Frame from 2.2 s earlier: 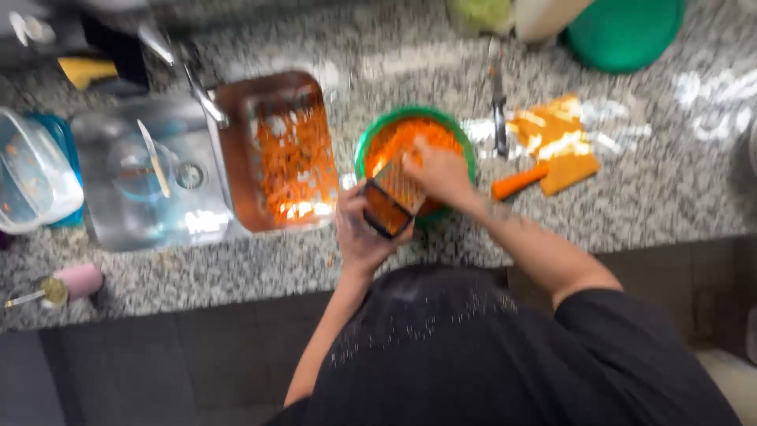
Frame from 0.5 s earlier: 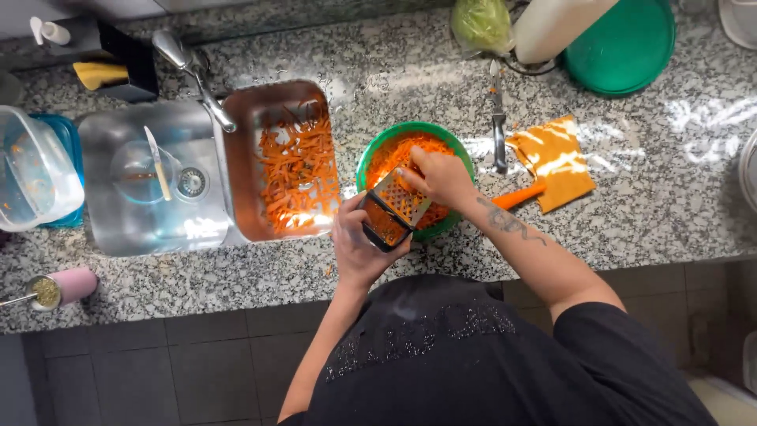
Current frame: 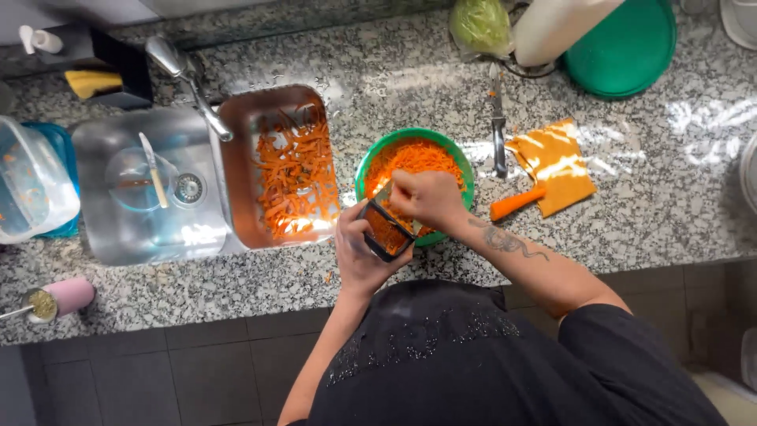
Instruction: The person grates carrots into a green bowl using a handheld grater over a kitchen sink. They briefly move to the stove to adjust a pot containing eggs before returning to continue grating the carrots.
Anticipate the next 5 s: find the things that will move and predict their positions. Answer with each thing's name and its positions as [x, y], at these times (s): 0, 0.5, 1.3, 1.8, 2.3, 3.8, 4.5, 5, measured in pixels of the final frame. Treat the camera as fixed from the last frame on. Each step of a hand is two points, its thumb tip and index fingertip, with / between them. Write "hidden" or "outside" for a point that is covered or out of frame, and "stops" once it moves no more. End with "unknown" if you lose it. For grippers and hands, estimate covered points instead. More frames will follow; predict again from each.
small carrot stub: hidden hidden hidden hidden [405, 177] [427, 204] [405, 208] [403, 177]
right hand: [395, 186]/[411, 196] [391, 189]/[405, 189] [388, 185]/[403, 188] [390, 193]/[403, 193] [396, 174]/[410, 181] [426, 208]/[423, 195] [399, 211]/[400, 200] [397, 183]/[402, 178]

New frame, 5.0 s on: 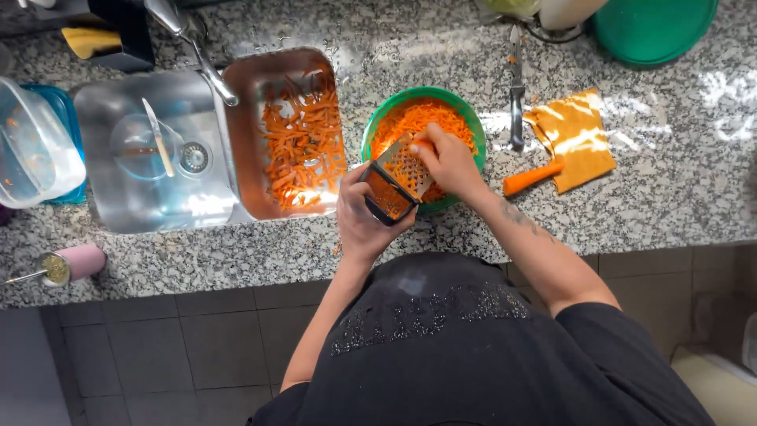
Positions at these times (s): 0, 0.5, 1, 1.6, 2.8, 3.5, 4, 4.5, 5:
small carrot stub: [419, 146] [424, 146] [410, 165] [425, 146] [408, 165] [413, 160] [414, 156] [416, 157] [421, 156]
right hand: [412, 151]/[418, 146] [414, 145]/[419, 142] [399, 159]/[404, 170] [415, 148]/[424, 149] [397, 166]/[410, 173] [400, 158]/[414, 166] [408, 153]/[419, 163] [405, 156]/[417, 164] [411, 158]/[421, 168]

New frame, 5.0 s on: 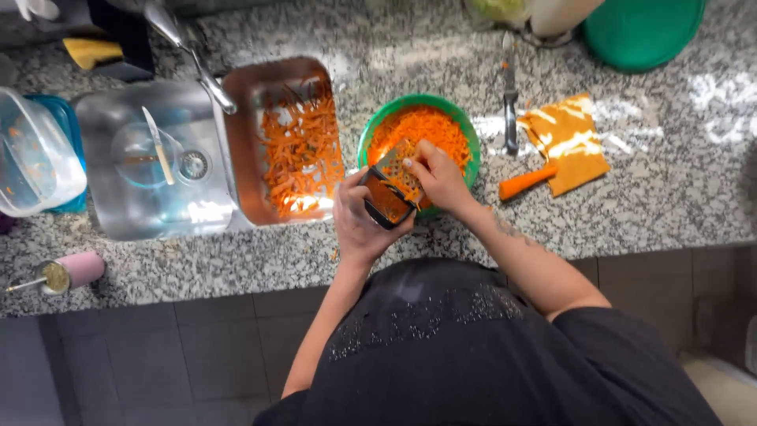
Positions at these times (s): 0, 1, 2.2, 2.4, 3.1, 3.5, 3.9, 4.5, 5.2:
small carrot stub: [415, 160] [433, 155] hidden hidden hidden hidden hidden hidden [430, 168]
right hand: [406, 162]/[415, 172] [432, 160]/[430, 146] [404, 172]/[425, 167] [397, 165]/[426, 171] [397, 145]/[428, 155] [384, 152]/[404, 173] [397, 150]/[427, 165] [411, 159]/[427, 164] [426, 168]/[429, 167]

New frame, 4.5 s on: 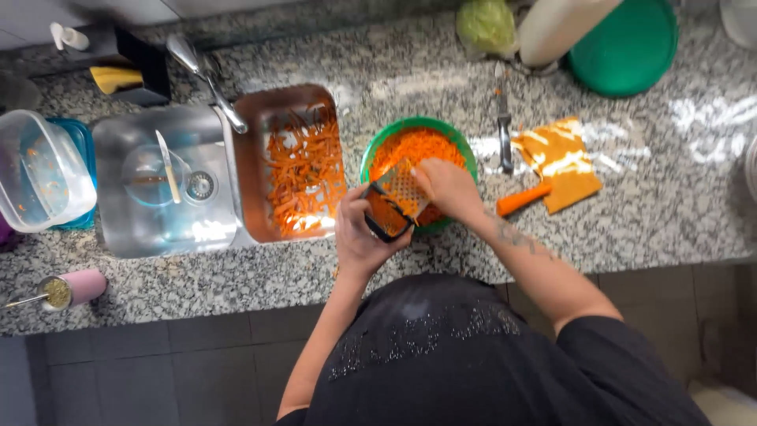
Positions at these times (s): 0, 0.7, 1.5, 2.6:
right hand: [411, 176]/[425, 181] [425, 185]/[427, 184] [400, 185]/[425, 198] [399, 169]/[424, 189]

